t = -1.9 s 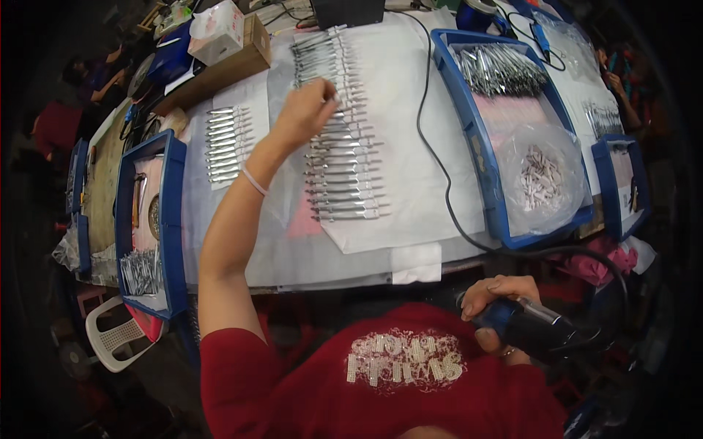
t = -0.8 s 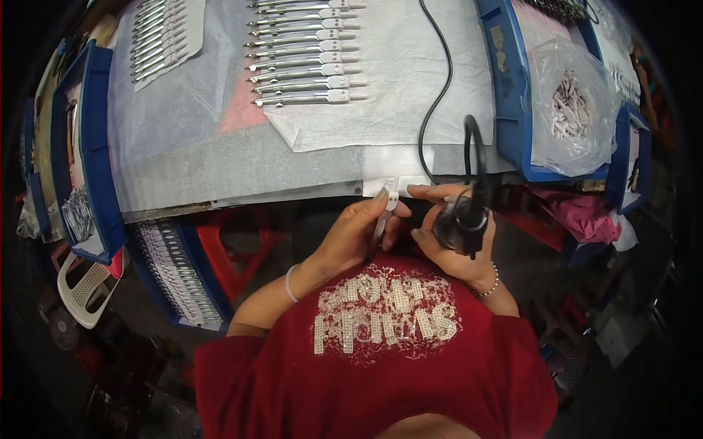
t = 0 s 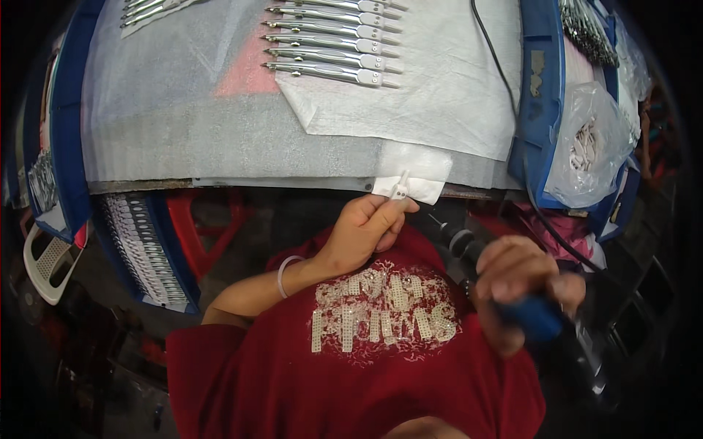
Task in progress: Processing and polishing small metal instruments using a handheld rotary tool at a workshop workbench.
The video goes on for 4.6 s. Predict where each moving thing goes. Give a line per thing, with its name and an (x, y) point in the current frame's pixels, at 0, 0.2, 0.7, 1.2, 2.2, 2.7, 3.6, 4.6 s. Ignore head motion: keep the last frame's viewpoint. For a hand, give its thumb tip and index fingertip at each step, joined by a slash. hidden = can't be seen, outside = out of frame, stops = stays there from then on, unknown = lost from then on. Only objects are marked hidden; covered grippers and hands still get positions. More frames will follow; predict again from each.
black and blue corded rotary tool: (527, 316) (498, 337) (472, 336) (457, 328) (481, 329) (478, 325) (473, 331) (484, 331)
right hand: (508, 354)/(560, 285) (456, 382)/(528, 328) (421, 358)/(485, 319) (399, 343)/(448, 309) (426, 348)/(482, 308) (426, 346)/(472, 300) (424, 365)/(481, 310) (428, 366)/(489, 313)

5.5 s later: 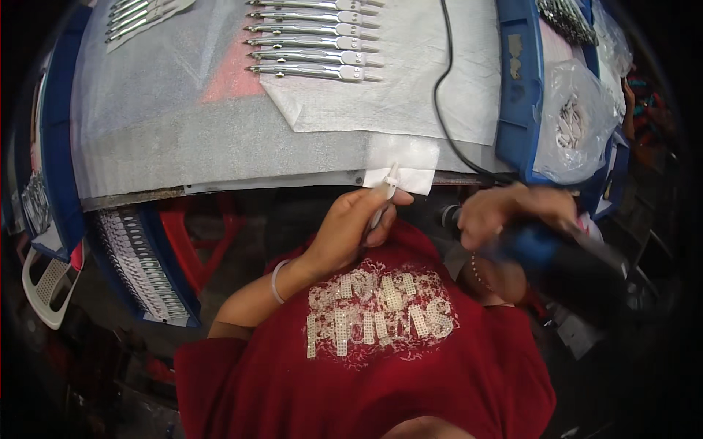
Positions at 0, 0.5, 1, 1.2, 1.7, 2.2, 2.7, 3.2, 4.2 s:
black and blue corded rotary tool: (535, 248) (490, 175) (558, 240) (555, 219) (543, 202) (526, 219) (448, 186) (490, 185) (568, 245)
left hand: (384, 186)/(408, 203) (369, 179)/(400, 209) unknown
right hand: (490, 271)/(521, 187) (431, 196)/(441, 159) (537, 242)/(548, 186) (504, 222)/(524, 177) (473, 195)/(503, 154) (467, 214)/(498, 173) (417, 207)/(431, 179) (444, 203)/(460, 169) (521, 224)/(547, 182)

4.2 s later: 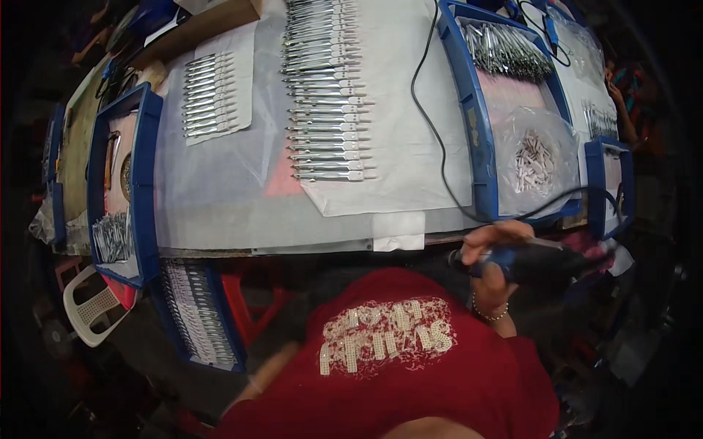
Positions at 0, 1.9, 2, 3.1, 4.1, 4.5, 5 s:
black and blue corded rotary tool: (522, 263) (452, 280) (452, 279) (461, 302) (414, 313) (407, 305) (422, 306)
metal drawing compass with white head: hidden (389, 272) (388, 271) (393, 257) (400, 256) stops
left hand: (288, 330)/(286, 331) (387, 259)/(405, 270) (387, 256)/(406, 269) (397, 257)/(410, 262) stops
right hand: (475, 257)/(493, 221) (414, 284)/(427, 251) (413, 284)/(426, 251) (438, 337)/(468, 283) (390, 329)/(406, 296) (385, 327)/(404, 286) (400, 327)/(421, 289)

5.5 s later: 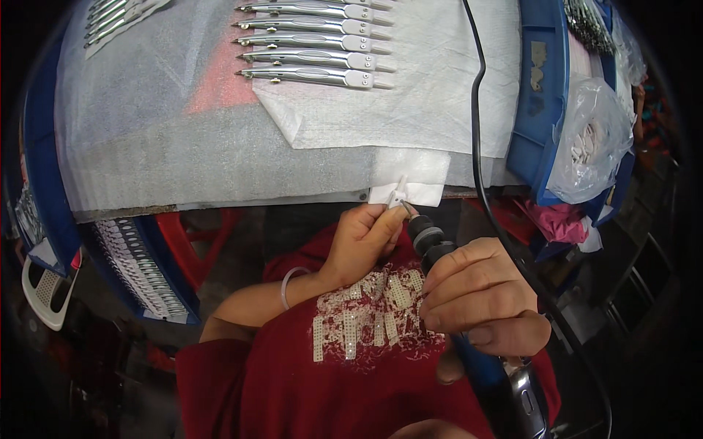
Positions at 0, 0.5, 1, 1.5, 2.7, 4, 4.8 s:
black and blue corded rotary tool: (477, 356) (475, 347) (475, 360) (467, 355) (488, 349) (588, 246) (569, 214)
metal drawing compass with white head: (395, 203) (396, 204) (397, 203) (397, 203) (392, 201) (291, 39) hidden
left hand: (399, 210)/(411, 219) (401, 212)/(412, 220) (399, 210)/(413, 218) (398, 211)/(411, 220) (398, 208)/(408, 221) (286, 55)/(315, 24) unknown
right hand: (436, 378)/(487, 332) (435, 369)/(480, 323) (433, 387)/(485, 347) (421, 373)/(469, 329) (444, 367)/(498, 324) (569, 253)/(579, 194) (511, 218)/(536, 167)

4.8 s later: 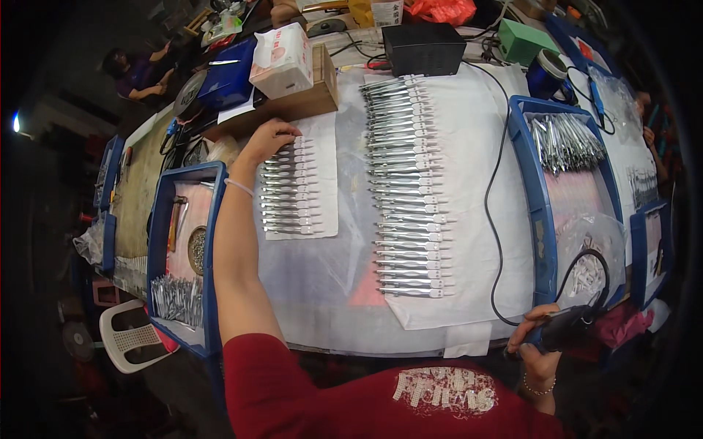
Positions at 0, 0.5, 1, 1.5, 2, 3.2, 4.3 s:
black and blue corded rotary tool: (558, 329) (537, 326) (537, 333) (513, 353) (504, 344) (561, 375) (532, 377)
metal drawing compass with white head: hidden hidden hidden hidden hidden (411, 162) (443, 352)
left hand: (291, 140)/(295, 134) (285, 145)/(289, 137) (398, 341)/(415, 337) (435, 364)/(448, 354) (437, 364)/(449, 352) (415, 168)/(417, 155) (443, 360)/(448, 342)
right hand: (516, 346)/(533, 312) (510, 353)/(529, 320) (518, 359)/(538, 333) (489, 370)/(503, 346) (482, 361)/(496, 336) (518, 383)/(549, 342) (488, 378)/(507, 353)

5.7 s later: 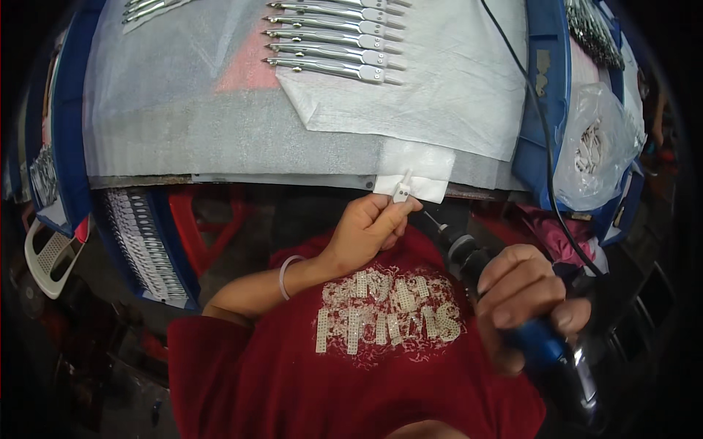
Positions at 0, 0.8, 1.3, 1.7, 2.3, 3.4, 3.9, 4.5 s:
black and blue corded rotary tool: (529, 333) (471, 342) (455, 335) (461, 343) (477, 338) (477, 333) (462, 336) (489, 340)
right hand: (487, 368)/(569, 303) (417, 359)/(478, 327) (403, 344)/(449, 312) (404, 346)/(452, 313) (424, 358)/(483, 319) (423, 361)/(475, 312) (416, 368)/(469, 311) (434, 357)/(492, 316)

